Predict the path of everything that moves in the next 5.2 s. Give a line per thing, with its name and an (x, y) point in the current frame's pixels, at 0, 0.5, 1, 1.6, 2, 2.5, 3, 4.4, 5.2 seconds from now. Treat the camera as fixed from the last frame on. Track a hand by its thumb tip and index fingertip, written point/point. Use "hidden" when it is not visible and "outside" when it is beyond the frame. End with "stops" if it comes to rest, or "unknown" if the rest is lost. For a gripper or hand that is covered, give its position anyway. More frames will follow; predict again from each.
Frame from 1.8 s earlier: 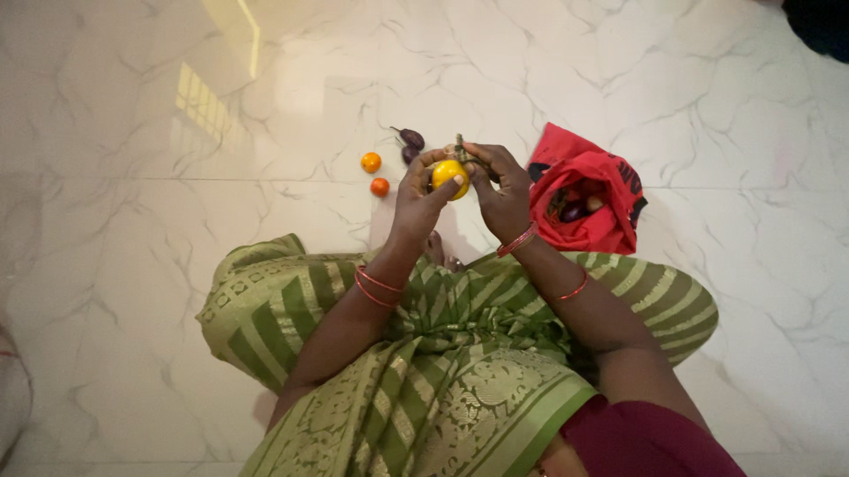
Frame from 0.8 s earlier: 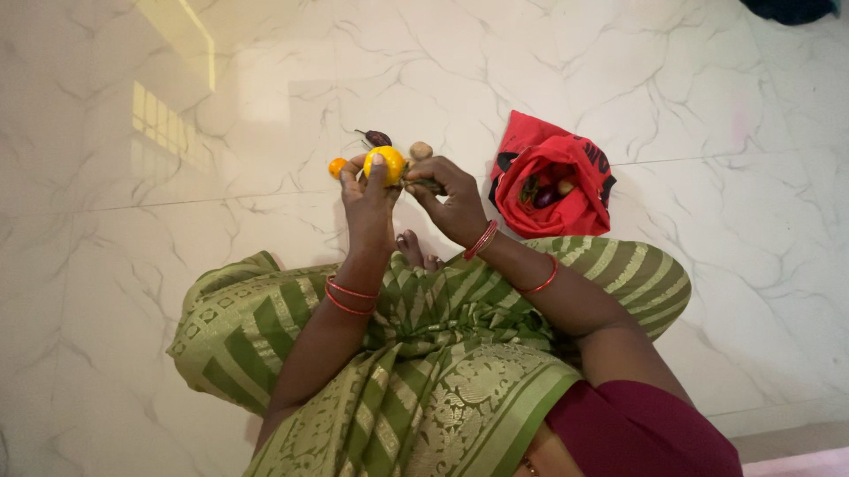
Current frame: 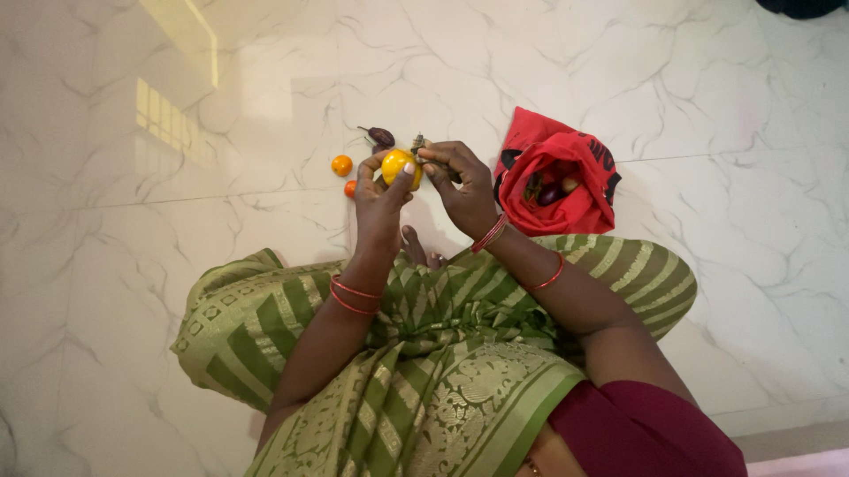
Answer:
yellow tomato: (401, 170) (383, 162) (403, 169) (397, 168) (401, 171) (380, 165) (407, 158) (406, 171) (381, 165)
dark green leafy wad: (430, 156) (412, 172) (427, 158) (419, 159) (420, 157) (409, 172) (433, 146) (423, 154) (410, 170)
left hand: (407, 168)/(390, 156) (383, 159)/(367, 147) (411, 174)/(393, 154) (402, 165)/(383, 156) (411, 169)/(400, 152) (375, 157)/(374, 144) (397, 166)/(391, 144) (430, 180)/(410, 145) (386, 158)/(372, 152)
right hand: (427, 167)/(421, 152) (414, 184)/(407, 170) (431, 166)/(424, 153) (423, 171)/(417, 158) (426, 168)/(419, 155) (412, 186)/(405, 173) (432, 160)/(427, 146) (429, 166)/(420, 153) (413, 183)/(404, 171)

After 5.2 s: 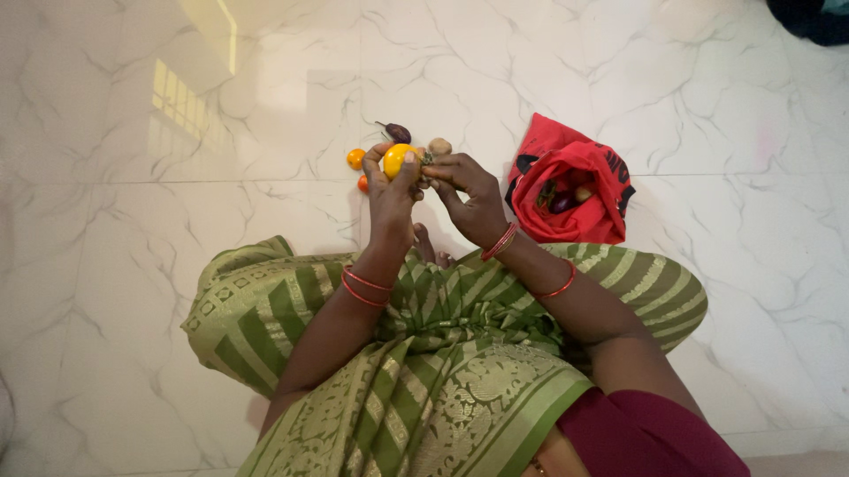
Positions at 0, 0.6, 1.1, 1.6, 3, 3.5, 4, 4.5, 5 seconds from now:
yellow tomato: (402, 162) (430, 160) (440, 163) (417, 166) (425, 167) (414, 162) (423, 160) (431, 163) (432, 167)
dark green leafy wad: (431, 168) (453, 145) (457, 143) (442, 155) (443, 150) (439, 155) (447, 144) stops
left hand: (408, 155)/(393, 148) (415, 167)/(419, 145) (446, 178)/(423, 159) (438, 169)/(401, 135) (417, 160)/(424, 152) (421, 162)/(407, 140) (418, 156)/(409, 155) (431, 162)/(424, 145) (444, 174)/(425, 153)
right hand: (433, 181)/(426, 169) (455, 160)/(449, 147) (460, 156)/(454, 144) (444, 174)/(437, 155) (446, 170)/(437, 151) (438, 177)/(429, 153) (437, 176)/(437, 143) (448, 171)/(440, 141) (453, 167)/(438, 143)

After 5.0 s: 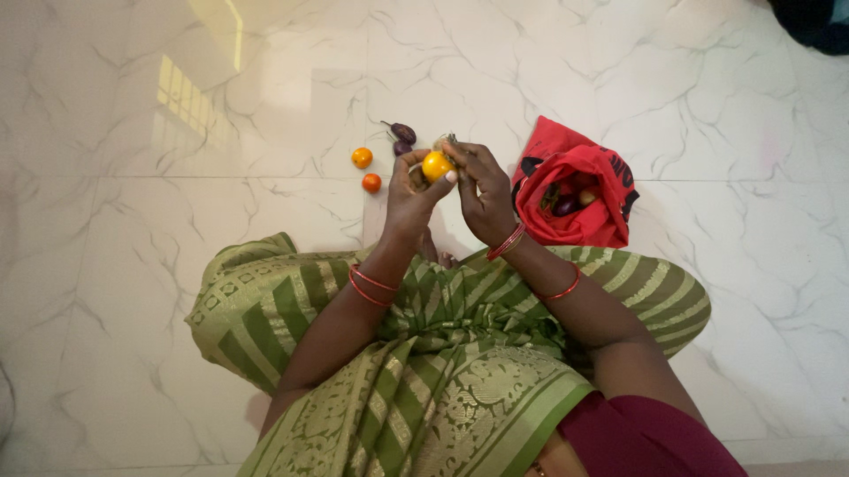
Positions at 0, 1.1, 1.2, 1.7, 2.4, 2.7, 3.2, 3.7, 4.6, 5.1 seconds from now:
dark green leafy wad: (454, 144) (452, 148) (451, 146) (450, 147) (457, 166) (455, 166) (466, 168) (457, 174) (456, 173) (462, 169)
left hand: (450, 175)/(431, 152) (448, 168)/(434, 164) (446, 168)/(434, 163) (435, 164)/(435, 159) (437, 158)/(437, 155) (438, 160)/(423, 155) (448, 169)/(433, 155) (431, 155)/(432, 151) (429, 157)/(425, 142) (439, 162)/(440, 154)
right hand: (460, 167)/(445, 143) (458, 169)/(445, 146) (460, 171)/(444, 145) (459, 173)/(445, 145) (451, 166)/(445, 151) (448, 170)/(443, 155) (456, 165)/(452, 154) (452, 174)/(448, 165) (449, 181)/(442, 165) (456, 172)/(455, 152)

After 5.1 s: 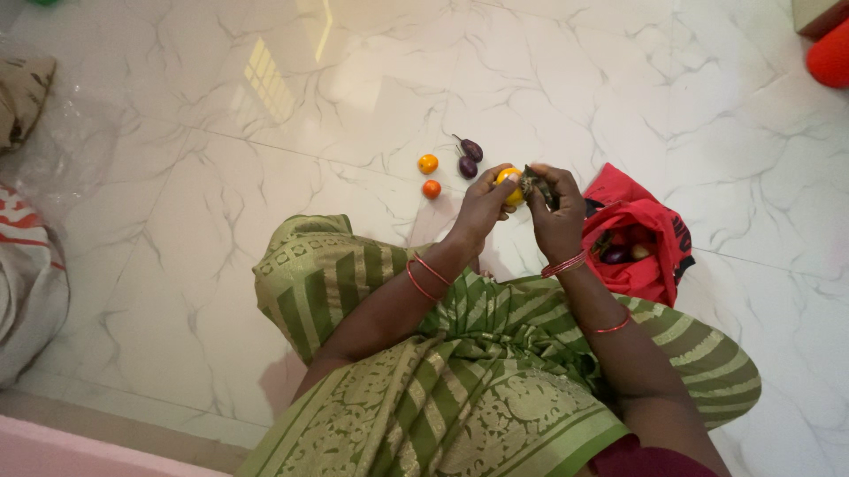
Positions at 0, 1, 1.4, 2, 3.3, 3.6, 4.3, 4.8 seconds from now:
yellow tomato: (511, 186) (506, 181) (516, 187) (480, 165) (502, 178) (500, 176) (477, 164) (469, 170)
dark green leafy wad: (537, 187) (530, 191) (545, 183) (498, 198) (527, 189) (525, 192) (505, 164) hidden
left hand: (514, 177)/(515, 169) (511, 172)/(509, 160) (517, 180)/(521, 165) (482, 157)/(477, 140) (508, 175)/(504, 166) (504, 171)/(503, 160) (492, 175)/(462, 127) (439, 165)/(425, 133)
right hand: (530, 188)/(535, 170) (526, 190)/(526, 173) (539, 178)/(540, 162) (502, 202)/(494, 189) (509, 195)/(520, 170) (523, 190)/(523, 177) (489, 162)/(486, 146) (457, 179)/(470, 158)

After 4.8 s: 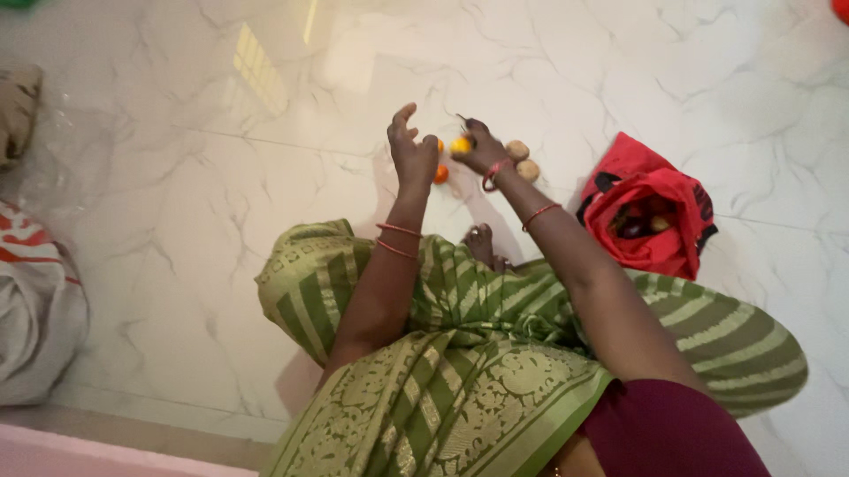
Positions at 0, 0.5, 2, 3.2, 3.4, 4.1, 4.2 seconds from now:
yellow tomato: (462, 146) (453, 151) hidden (422, 152) stops
small purple eggplant: hidden hidden hidden (517, 165) (500, 154) stops
left hand: (428, 143)/(412, 111) (429, 135)/(423, 120) (466, 128)/(462, 114) (536, 169)/(533, 163) (520, 151)/(517, 142) (508, 152)/(510, 141) (507, 152)/(506, 138)
right hand: (450, 156)/(463, 133) (454, 161)/(451, 144) (589, 183)/(599, 178) (500, 193)/(516, 159) (497, 175)/(516, 136) (517, 151)/(513, 137) (513, 154)/(510, 138)

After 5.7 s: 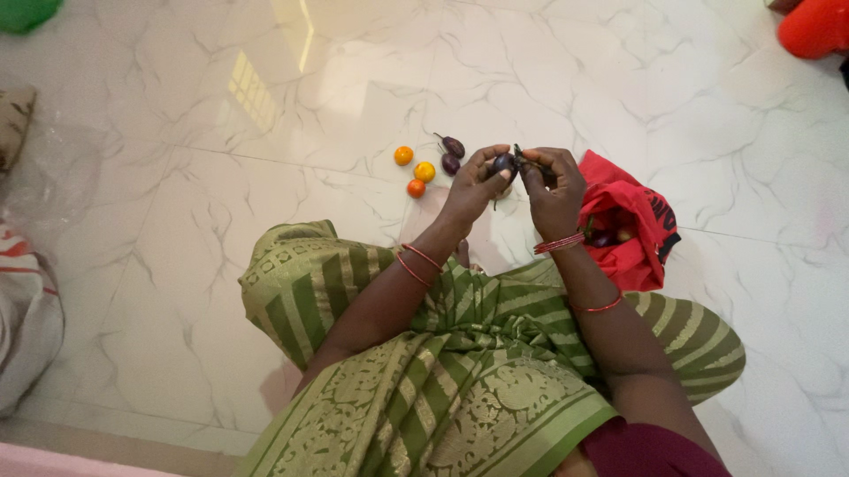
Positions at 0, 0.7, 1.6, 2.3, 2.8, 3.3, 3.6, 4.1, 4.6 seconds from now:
small purple eggplant: (504, 167) (480, 154) (499, 165) (507, 173) (482, 155) (486, 159) (485, 155) (486, 158) (479, 150)
dark green leafy wad: (533, 166) (502, 178) (527, 168) (532, 166) (505, 177) (519, 170) (512, 173) (516, 175) (505, 177)
left hand: (506, 174)/(507, 148) (486, 159)/(481, 133) (502, 174)/(500, 144) (510, 176)/(511, 152) (484, 160)/(479, 143) (496, 171)/(492, 141) (493, 165)/(487, 136) (493, 164)/(492, 134) (486, 143)/(466, 149)
right hand: (528, 167)/(527, 156) (502, 179)/(497, 169) (520, 167)/(519, 157) (526, 167)/(526, 153) (501, 177)/(498, 167) (512, 172)/(509, 159) (506, 174)/(504, 163) (511, 171)/(509, 161) (500, 176)/(501, 165)

